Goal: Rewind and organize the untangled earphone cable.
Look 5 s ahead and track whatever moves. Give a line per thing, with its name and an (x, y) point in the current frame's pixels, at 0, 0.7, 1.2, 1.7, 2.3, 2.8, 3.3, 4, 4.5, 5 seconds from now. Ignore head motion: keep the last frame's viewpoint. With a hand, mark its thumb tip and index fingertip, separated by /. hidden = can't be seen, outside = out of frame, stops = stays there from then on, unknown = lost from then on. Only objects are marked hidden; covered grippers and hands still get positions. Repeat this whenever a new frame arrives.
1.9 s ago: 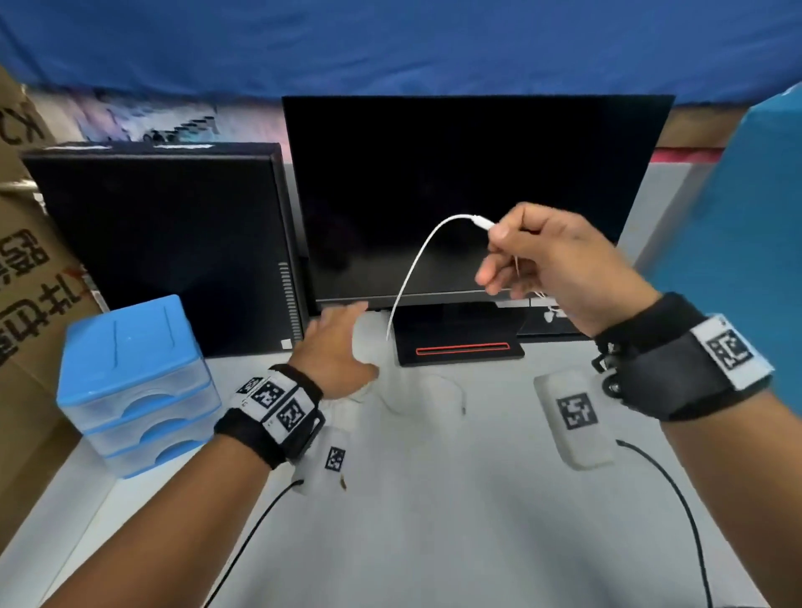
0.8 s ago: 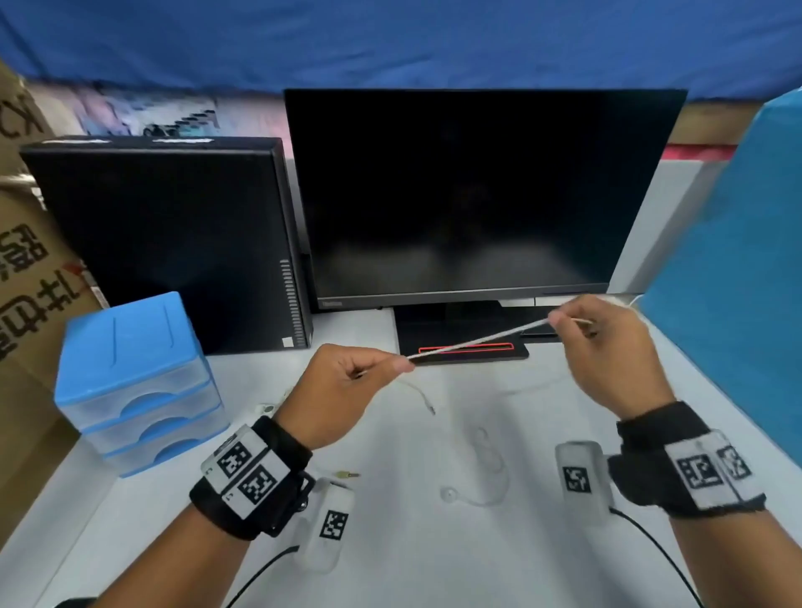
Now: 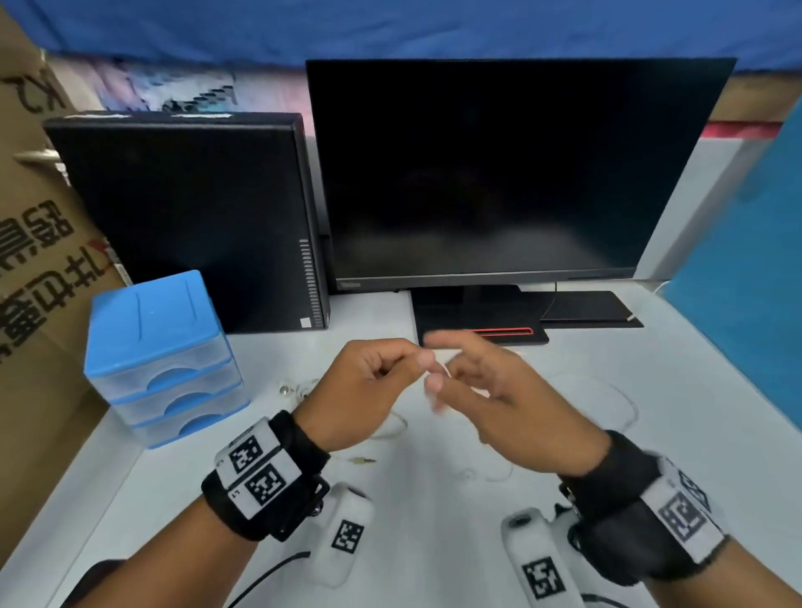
white earphone cable: (444, 372) (437, 384) (460, 358) (455, 367) (444, 385) (395, 415) (405, 367) (383, 358) (427, 375) (446, 376)
left hand: (427, 351)/(442, 375) (415, 363)/(420, 401) (442, 405)/(459, 413) (448, 402)/(466, 409) (439, 381)/(456, 402) (391, 355)/(409, 358) (402, 337)/(417, 333) (368, 328)/(393, 317) (417, 356)/(453, 357) (423, 381)/(445, 403)
right hand: (427, 376)/(417, 355) (443, 380)/(441, 395) (477, 338)/(460, 341) (467, 349)/(451, 347) (446, 378)/(427, 385) (404, 442)/(412, 466) (414, 444)/(402, 462) (397, 456)/(389, 482) (441, 396)/(432, 419) (483, 331)/(468, 352)

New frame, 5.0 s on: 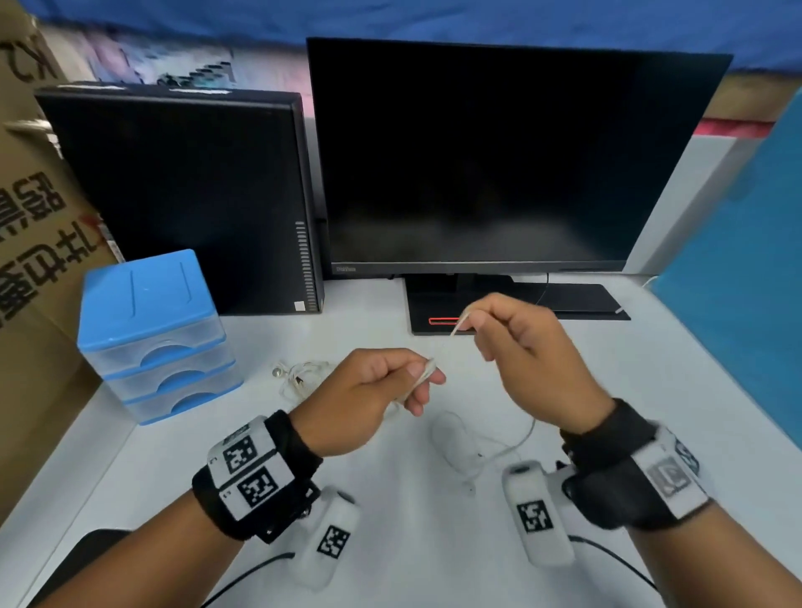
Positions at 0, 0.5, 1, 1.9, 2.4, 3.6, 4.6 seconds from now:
white earphone cable: (439, 357) (396, 371) (376, 340) (354, 315) (439, 356) (374, 339) (412, 362)
left hand: (417, 361)/(437, 383) (384, 332)/(406, 345) (364, 306)/(395, 313) (343, 292)/(373, 297) (429, 354)/(445, 386) (320, 290)/(382, 309) (429, 380)/(434, 362)
right hand: (476, 314)/(461, 333) (416, 379)/(407, 410) (396, 412)/(384, 441) (383, 419)/(372, 437) (471, 313)/(455, 328) (414, 390)/(410, 403) (414, 372)/(422, 368)

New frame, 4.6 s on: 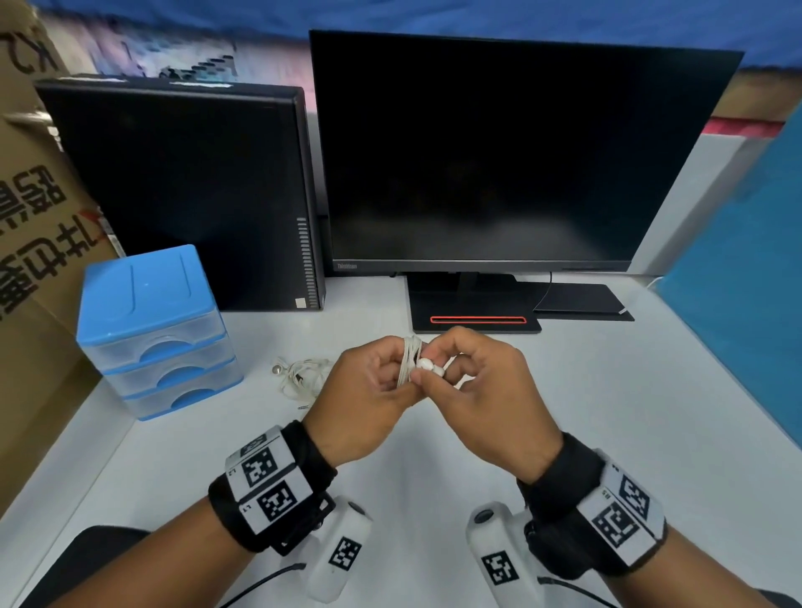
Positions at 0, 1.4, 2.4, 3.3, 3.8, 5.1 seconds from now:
white earphone cable: (412, 361) (407, 369) (390, 349) (413, 373) (395, 384) (386, 388)
left hand: (429, 379)/(434, 361) (396, 352)/(432, 369) (365, 335)/(398, 321) (409, 371)/(426, 382) (387, 332)/(392, 399) (349, 315)/(405, 337)
right hand: (414, 372)/(422, 367) (412, 408)/(402, 402) (400, 400)/(406, 411) (418, 392)/(397, 371) (389, 401)/(401, 397) (402, 388)/(385, 387)

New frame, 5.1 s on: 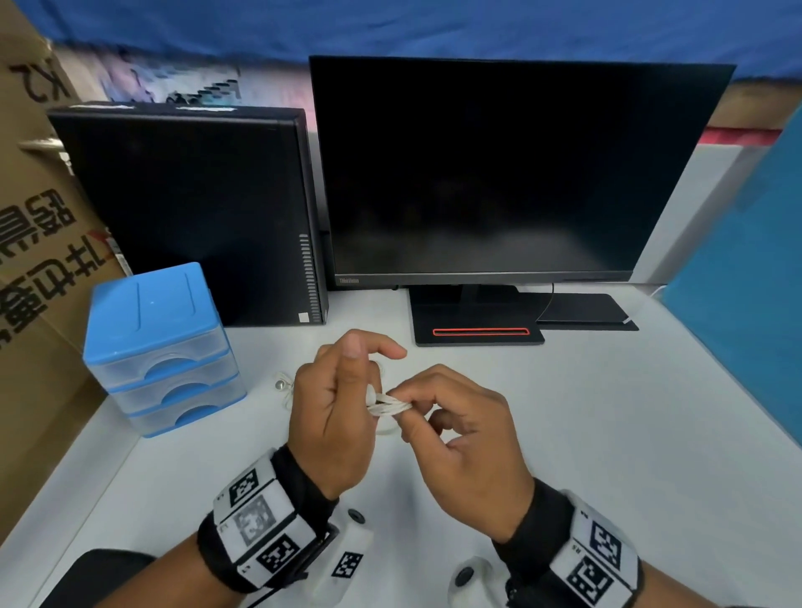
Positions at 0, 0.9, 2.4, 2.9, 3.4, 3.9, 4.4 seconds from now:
white earphone cable: (386, 405) (385, 438) (407, 417) (394, 414) (392, 411) (418, 380) (410, 390)
left hand: (348, 334)/(405, 354) (374, 337)/(421, 373) (393, 356)/(410, 322) (378, 350)/(409, 343) (395, 362)/(397, 398) (416, 404)/(420, 371) (416, 391)/(411, 368)
right hand: (403, 404)/(385, 404) (395, 429)/(376, 432) (403, 413)/(382, 414) (395, 407)/(389, 420) (404, 400)/(408, 403) (427, 375)/(423, 377) (415, 390)/(416, 401)

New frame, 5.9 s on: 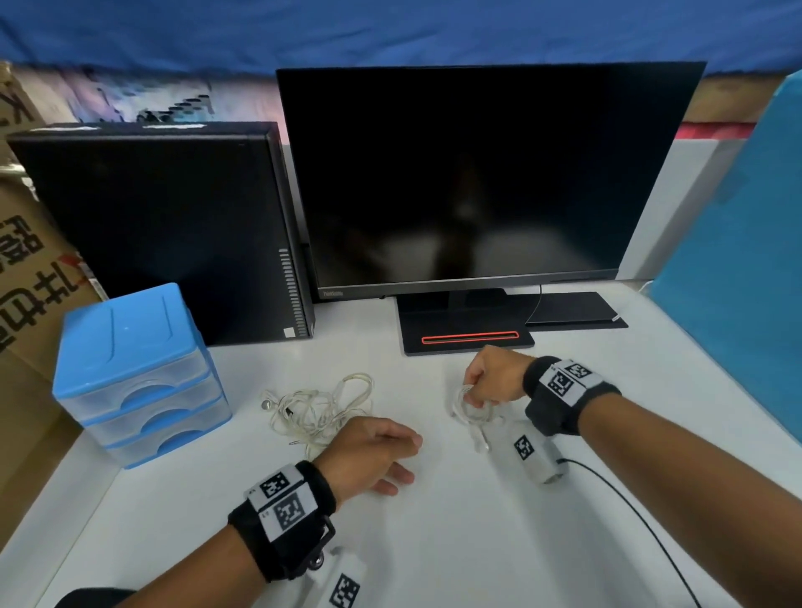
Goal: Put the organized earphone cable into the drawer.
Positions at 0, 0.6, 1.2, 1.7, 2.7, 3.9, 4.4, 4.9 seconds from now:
white earphone cable: (474, 409) (440, 387) (441, 383) (461, 401) (458, 394) hidden (432, 407) (432, 407)
tangled bunch of off-white earphones: (318, 414) (318, 414) (318, 414) (318, 414) (318, 414) (348, 462) (469, 544) (490, 520)
left hand: (417, 440)/(419, 440) (367, 411)/(370, 410) (424, 354)/(433, 351) (449, 394)/(435, 388) (443, 369)/(434, 353) (387, 415)/(369, 417) (296, 342)/(296, 371) (483, 575)/(460, 577)
right hand: (472, 399)/(475, 404) (454, 337)/(440, 322) (456, 370)/(448, 371) (476, 384)/(470, 391) (473, 384)/(483, 400) (383, 417)/(385, 423) (461, 355)/(435, 373) (391, 408)/(376, 426)

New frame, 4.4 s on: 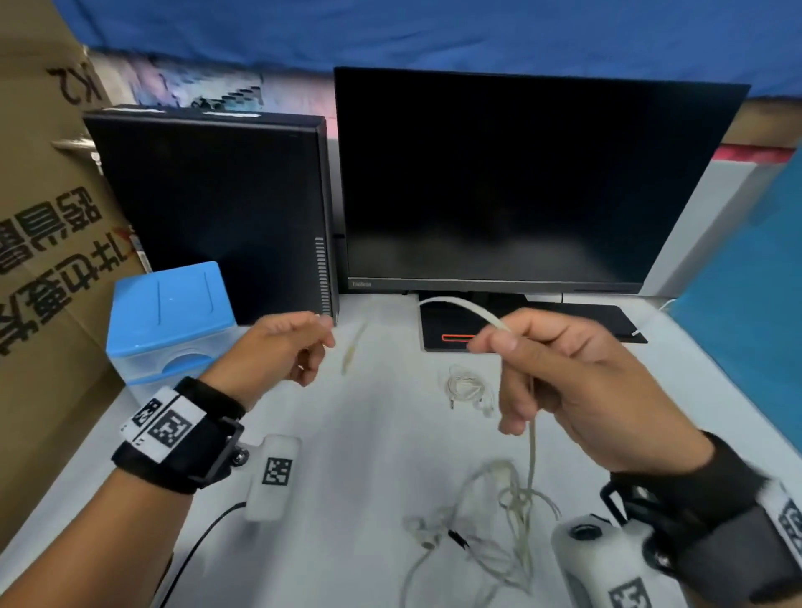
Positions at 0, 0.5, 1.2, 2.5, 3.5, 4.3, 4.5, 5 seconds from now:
tangled bunch of off-white earphones: (495, 514) (509, 506) (396, 386) (298, 393) (315, 402) (373, 419) (347, 393) (400, 408)
left hand: (333, 323)/(331, 351) (494, 558)/(471, 558) (322, 295)/(330, 322) (310, 321)/(312, 333) (352, 343)/(347, 359) (398, 382)/(388, 386) (363, 372)/(358, 380) (403, 371)/(408, 380)
right hand: (501, 341)/(474, 356) (423, 389)/(407, 405) (447, 364)/(425, 352) (619, 252)/(596, 286) (675, 254)/(693, 318) (518, 294)/(555, 353) (690, 251)/(678, 331) (432, 366)/(425, 375)

